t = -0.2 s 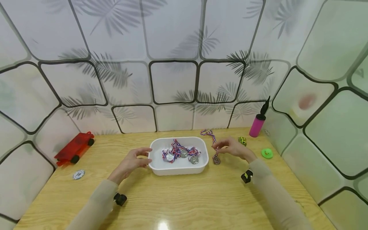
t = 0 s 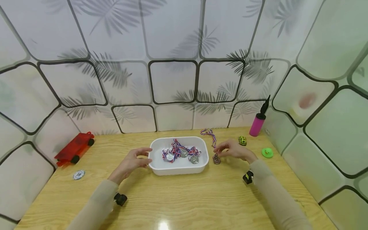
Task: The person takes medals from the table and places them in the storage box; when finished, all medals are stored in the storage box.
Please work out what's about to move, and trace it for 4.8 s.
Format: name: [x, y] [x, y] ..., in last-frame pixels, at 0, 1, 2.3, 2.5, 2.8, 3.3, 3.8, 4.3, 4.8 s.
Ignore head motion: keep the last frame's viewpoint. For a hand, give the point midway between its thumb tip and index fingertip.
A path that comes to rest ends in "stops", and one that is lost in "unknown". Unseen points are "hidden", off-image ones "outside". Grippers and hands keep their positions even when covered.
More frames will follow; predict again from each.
silver medal with red, white and blue ribbon: [217, 159] [217, 161] [218, 137] [219, 133] [217, 126] [217, 115] [218, 105] [213, 103] [193, 117]
right hand: [216, 153] [215, 163] [217, 137] [217, 133] [216, 126] [215, 115] [216, 105] [211, 103] [193, 117]

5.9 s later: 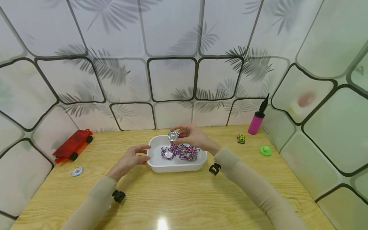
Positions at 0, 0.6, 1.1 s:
silver medal with red, white and blue ribbon: [173, 136] [176, 148] [179, 153]
right hand: [172, 137] [175, 149] [178, 154]

